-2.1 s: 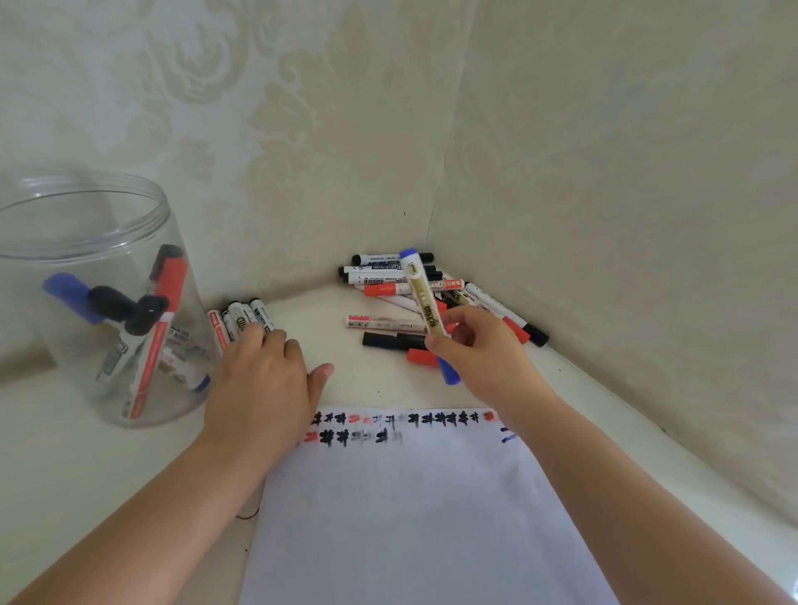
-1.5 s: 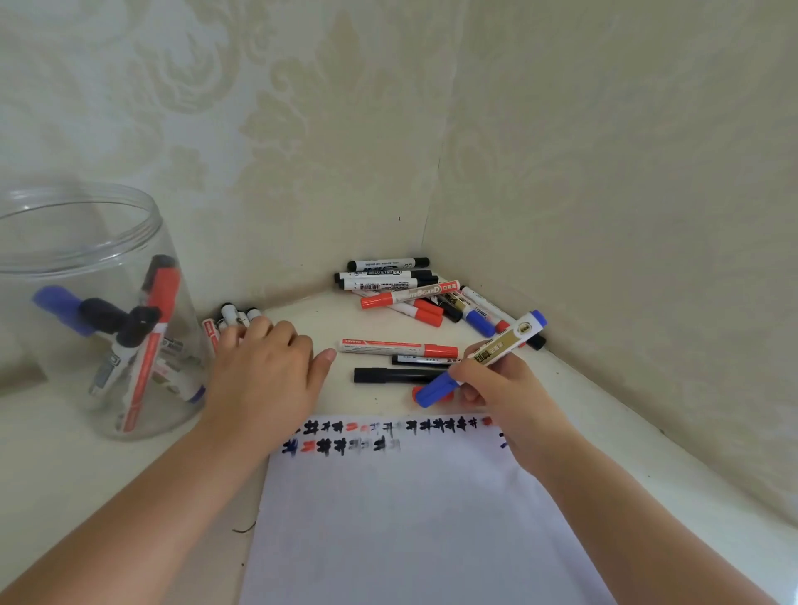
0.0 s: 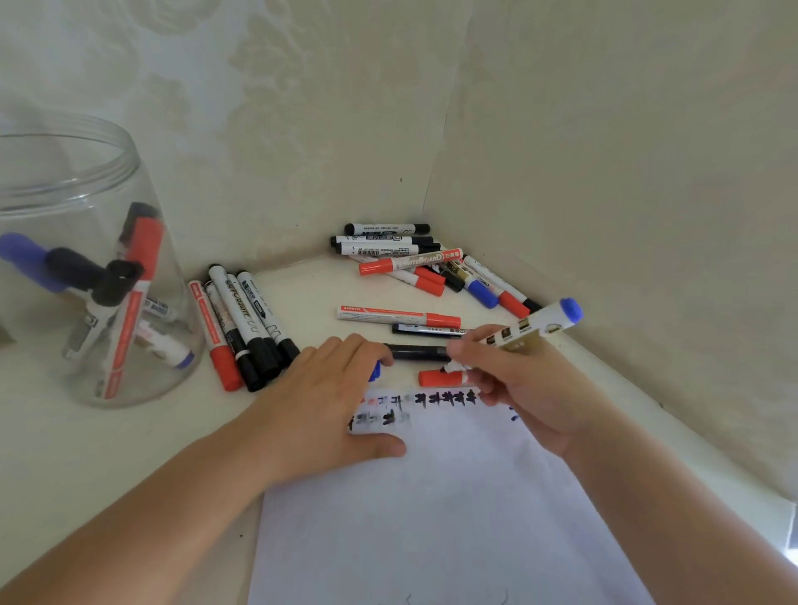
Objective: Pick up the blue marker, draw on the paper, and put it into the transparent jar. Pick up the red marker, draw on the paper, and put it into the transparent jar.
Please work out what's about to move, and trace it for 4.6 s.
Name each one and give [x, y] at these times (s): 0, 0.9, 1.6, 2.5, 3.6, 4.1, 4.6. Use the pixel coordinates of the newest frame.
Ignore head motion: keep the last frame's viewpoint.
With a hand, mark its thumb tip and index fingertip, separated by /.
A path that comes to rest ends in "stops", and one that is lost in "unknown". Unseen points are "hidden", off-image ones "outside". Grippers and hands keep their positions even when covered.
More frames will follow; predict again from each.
blue-capped marker with white and gold barrel: [511, 336] [482, 367] [483, 363] [464, 376] outside [53, 174] [105, 243]
left hand: [411, 446]/[396, 360] [414, 447]/[402, 371] [416, 448]/[396, 365] [409, 400]/[425, 357] outside [21, 140]/[67, 188] [376, 343]/[388, 347]
right hand: [445, 350]/[451, 359] [421, 374]/[448, 392] [421, 384]/[447, 394] [438, 356]/[445, 377] [410, 316]/[403, 356] [303, 312]/[315, 337] [433, 333]/[430, 338]

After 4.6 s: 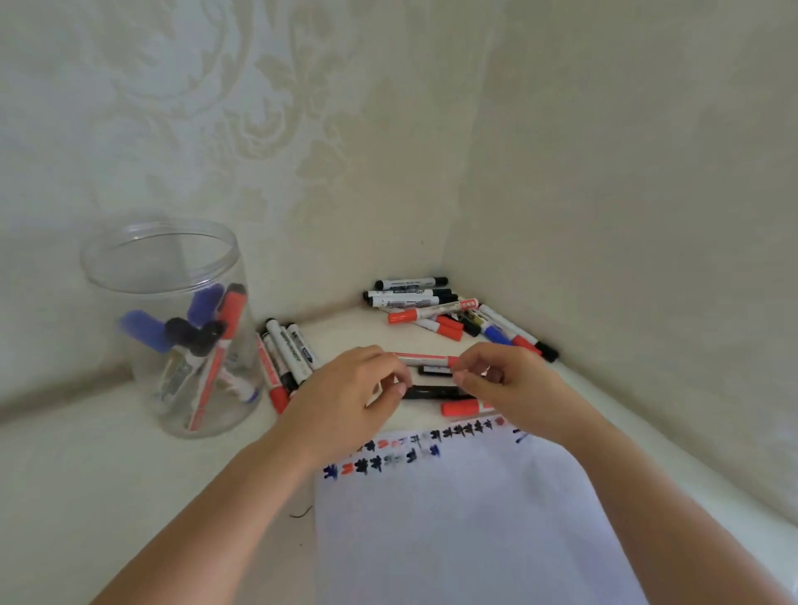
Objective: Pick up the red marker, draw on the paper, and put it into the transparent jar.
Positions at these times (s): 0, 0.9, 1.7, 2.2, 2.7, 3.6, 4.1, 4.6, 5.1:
red-capped marker with white barrel: [479, 407] [456, 348] [495, 372] [509, 394] [502, 404] [496, 397] [536, 382] [503, 392] [486, 389]
left hand: [405, 380]/[414, 383] [419, 363]/[431, 347] [474, 394]/[462, 364] [445, 480]/[441, 404] [450, 472]/[442, 406] [449, 475]/[440, 403] [450, 439]/[441, 375] [421, 404]/[437, 374] [444, 402]/[421, 397]
right hand: [451, 372]/[449, 375] [474, 349]/[498, 340] [468, 365]/[454, 373] [453, 420]/[473, 423] [438, 410]/[464, 422] [440, 419]/[465, 424] [474, 367]/[497, 386] [476, 373]/[458, 393] [483, 367]/[454, 384]

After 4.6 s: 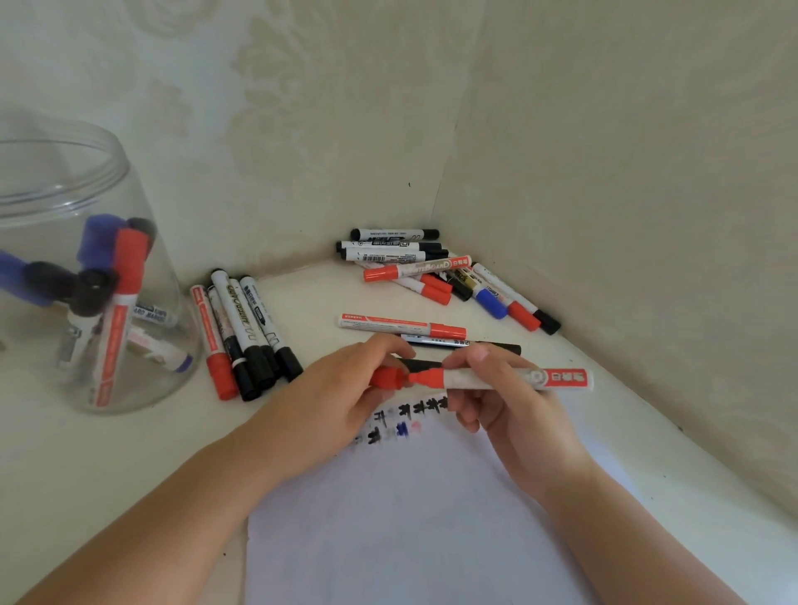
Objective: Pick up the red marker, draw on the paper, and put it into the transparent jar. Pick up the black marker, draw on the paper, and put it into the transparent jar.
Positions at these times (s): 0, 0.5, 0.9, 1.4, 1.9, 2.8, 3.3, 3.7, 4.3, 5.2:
red-capped marker with white barrel: [496, 378] [474, 374] [482, 385] [88, 85] [97, 171] [106, 252] stops
all-black marker: [421, 365] [421, 365] [421, 365] [421, 365] [421, 365] [427, 364] [492, 358] [495, 371] [482, 383] [482, 386]
left hand: [395, 385]/[416, 351] [420, 389]/[394, 379] [445, 412]/[408, 398] [22, 14]/outside outside/[25, 161] [431, 371]/[421, 344] [457, 379]/[461, 365] [431, 484]/[426, 375] [425, 480]/[421, 386] [426, 480]/[425, 384]
right hand: [464, 354]/[439, 377] [473, 348]/[434, 368] [470, 354]/[439, 384] [431, 348]/[425, 356] [336, 313]/[339, 323] [427, 359]/[412, 362] [430, 338]/[436, 369] [415, 395]/[429, 396] [423, 395]/[448, 406] [418, 394]/[444, 410]

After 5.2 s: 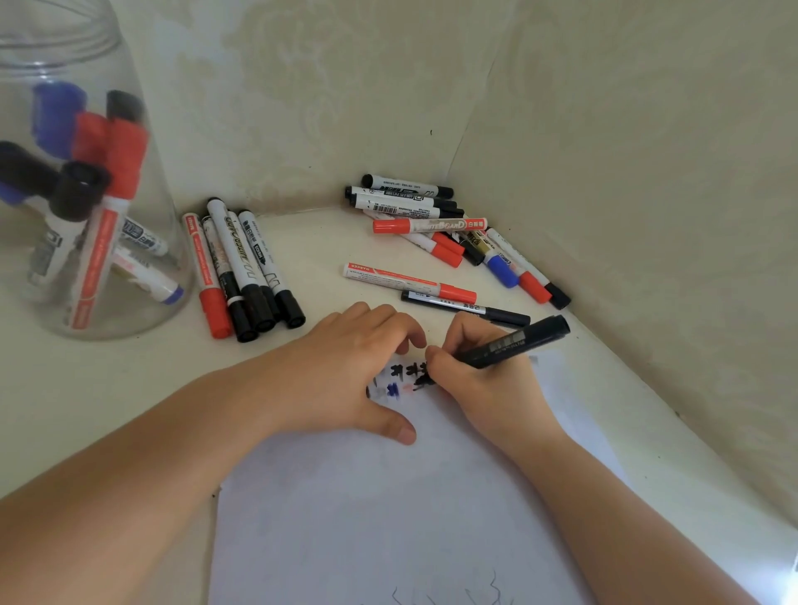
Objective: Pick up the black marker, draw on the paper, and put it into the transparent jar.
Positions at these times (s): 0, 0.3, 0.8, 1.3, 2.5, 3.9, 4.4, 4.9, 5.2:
all-black marker: [499, 349] [504, 345] [506, 341] [529, 335] [507, 342] hidden [71, 96] stops
slim black marker with white label: [464, 308] [464, 308] [464, 308] [464, 308] [464, 308] [464, 308] [464, 308] [429, 304] [518, 256]
left hand: [427, 439]/[432, 343] [429, 442]/[432, 352] [427, 440]/[429, 345] [429, 441]/[432, 342] [450, 362]/[416, 351] outside [272, 174]/[303, 166] [427, 313]/[434, 268] [496, 307]/[506, 266]
right hand: [423, 353]/[450, 372] [432, 352]/[455, 369] [430, 347]/[451, 368] [451, 321]/[472, 344] [481, 318]/[507, 350] [378, 264]/[381, 269] [436, 292]/[430, 270] [462, 327]/[420, 272] [490, 275]/[498, 240]

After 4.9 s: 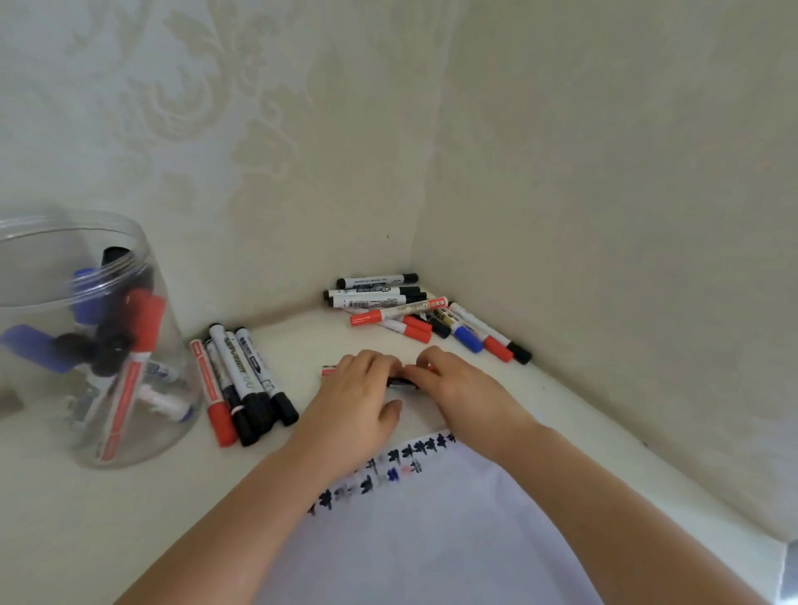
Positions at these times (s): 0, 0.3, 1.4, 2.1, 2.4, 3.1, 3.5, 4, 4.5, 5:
slim black marker with white label: [404, 382] [454, 340] [475, 388] [474, 413] [473, 415] [478, 407] [467, 412] [461, 409] [478, 396] [206, 295]
left hand: [403, 391]/[403, 350] [444, 383]/[448, 348] [392, 511]/[402, 430] [391, 512]/[403, 430] [391, 514]/[404, 430] [384, 415]/[394, 353] [373, 419]/[411, 368] [404, 422]/[402, 402] [428, 404]/[427, 380] [122, 305]/[125, 277]
right hand: [438, 397]/[393, 355] [439, 356]/[438, 329] [414, 417]/[434, 416] [417, 428]/[442, 434] [414, 429]/[439, 435] [408, 411]/[428, 412] [430, 390]/[417, 415] [424, 390]/[435, 416] [409, 369]/[402, 444] [311, 353]/[330, 364]

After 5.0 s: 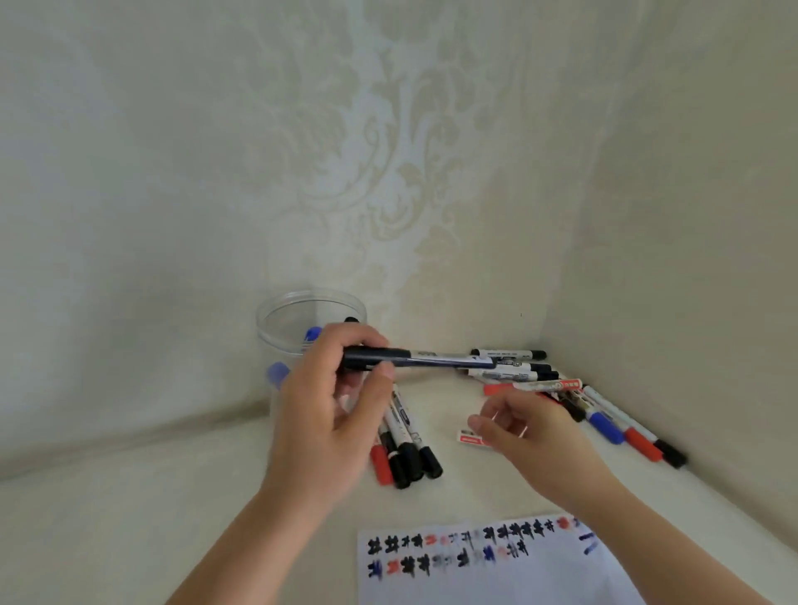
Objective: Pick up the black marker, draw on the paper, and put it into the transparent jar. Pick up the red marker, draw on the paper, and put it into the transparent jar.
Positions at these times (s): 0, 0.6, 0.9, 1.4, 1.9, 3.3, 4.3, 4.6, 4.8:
slim black marker with white label: [415, 359] [341, 326] [321, 355] [286, 408] stops
red-capped marker with red-striped barrel: [476, 439] [476, 439] [476, 439] [577, 436] [601, 504] [598, 500] [645, 485] [618, 491] [610, 494]
left hand: [389, 364]/[397, 347] [324, 308]/[331, 326] [391, 338]/[405, 351] [538, 473]/[539, 442] [573, 520]/[561, 517] [538, 587]/[521, 519] [548, 555]/[535, 479] [510, 496]/[542, 473] [516, 500]/[547, 481]
right hand: [467, 416]/[482, 428] [441, 388]/[447, 406] [524, 405]/[522, 414] [547, 454]/[550, 453] [537, 489]/[555, 501] [534, 508]/[568, 528] [559, 469]/[596, 491] [571, 481]/[566, 492] [577, 470]/[558, 492]

